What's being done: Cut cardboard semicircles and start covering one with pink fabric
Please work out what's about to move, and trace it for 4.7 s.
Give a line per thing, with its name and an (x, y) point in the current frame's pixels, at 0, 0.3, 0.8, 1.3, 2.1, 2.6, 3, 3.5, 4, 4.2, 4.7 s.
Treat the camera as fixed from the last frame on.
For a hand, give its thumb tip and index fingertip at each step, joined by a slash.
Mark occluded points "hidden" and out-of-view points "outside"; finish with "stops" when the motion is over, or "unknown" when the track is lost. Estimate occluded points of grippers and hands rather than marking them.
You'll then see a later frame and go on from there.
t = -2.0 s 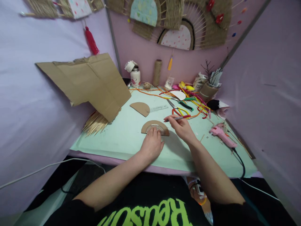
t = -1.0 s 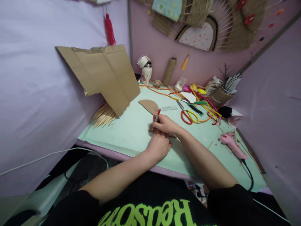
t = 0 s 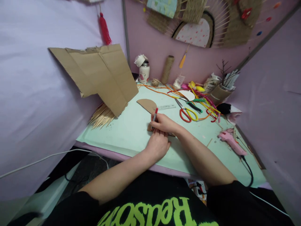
red and grey pen: (155, 116) (156, 115) (164, 114) (174, 116) (185, 134) (195, 137) (190, 132) (188, 132) (187, 133) (189, 134) (191, 134)
right hand: (152, 124)/(153, 124) (153, 122)/(155, 122) (158, 118)/(161, 118) (167, 118)/(169, 119) (178, 131)/(179, 134) (184, 134)/(186, 137) (181, 130)/(182, 133) (181, 129)/(181, 132) (180, 130)/(181, 133) (180, 131)/(182, 135) (183, 130)/(184, 133)

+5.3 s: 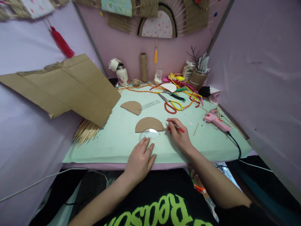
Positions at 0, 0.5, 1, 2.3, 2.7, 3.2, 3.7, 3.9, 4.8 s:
red and grey pen: (177, 127) (173, 129) (164, 144) (166, 108) (161, 104) (161, 104) (161, 106) (161, 106) (150, 100)
clear plastic protractor: (150, 134) (154, 140) (154, 140) hidden hidden (183, 119) (183, 119) (183, 119) (180, 119)
left hand: (154, 154)/(154, 145) (150, 146)/(149, 137) (150, 145)/(149, 140) (148, 147)/(149, 140) (146, 145)/(148, 138) (148, 127)/(148, 109) (149, 130)/(153, 112) (148, 130)/(152, 112) (149, 131)/(151, 115)
right hand: (169, 122)/(166, 122) (166, 126)/(164, 125) (156, 146)/(154, 138) (170, 109)/(161, 105) (162, 111)/(157, 107) (161, 112)/(155, 108) (164, 108)/(158, 105) (163, 108)/(160, 104) (151, 106)/(152, 104)

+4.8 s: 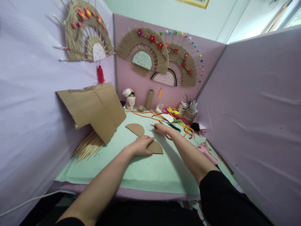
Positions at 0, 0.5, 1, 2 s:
red and grey pen: (154, 126) (183, 145) (163, 120) hidden
right hand: (154, 131)/(155, 130) (179, 151)/(184, 149) (161, 123)/(162, 124) (166, 136)/(166, 134)

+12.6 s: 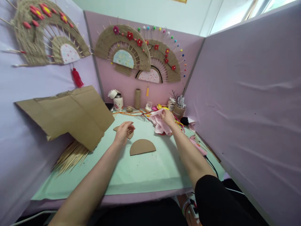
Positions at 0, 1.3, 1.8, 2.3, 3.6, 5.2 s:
large pink dotted fabric: hidden (139, 111) (137, 120) (135, 121) (129, 129) (140, 124)
small pink fabric scrap: (191, 124) (189, 105) (169, 112) (185, 125) stops
left hand: (133, 121)/(132, 122) (142, 111)/(139, 106) (134, 122)/(129, 114) (124, 122)/(120, 118) (121, 124)/(125, 119) unknown

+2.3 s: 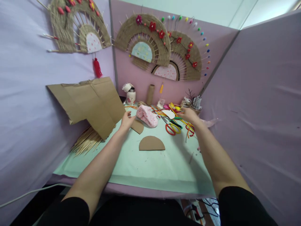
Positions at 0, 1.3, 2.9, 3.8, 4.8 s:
large pink dotted fabric: (147, 116) (141, 124) (153, 120) (155, 125) (147, 135)
right hand: (176, 115)/(178, 112) (154, 138)/(155, 131) (132, 131)/(129, 130) (152, 136)/(155, 134) (170, 127)/(171, 130)

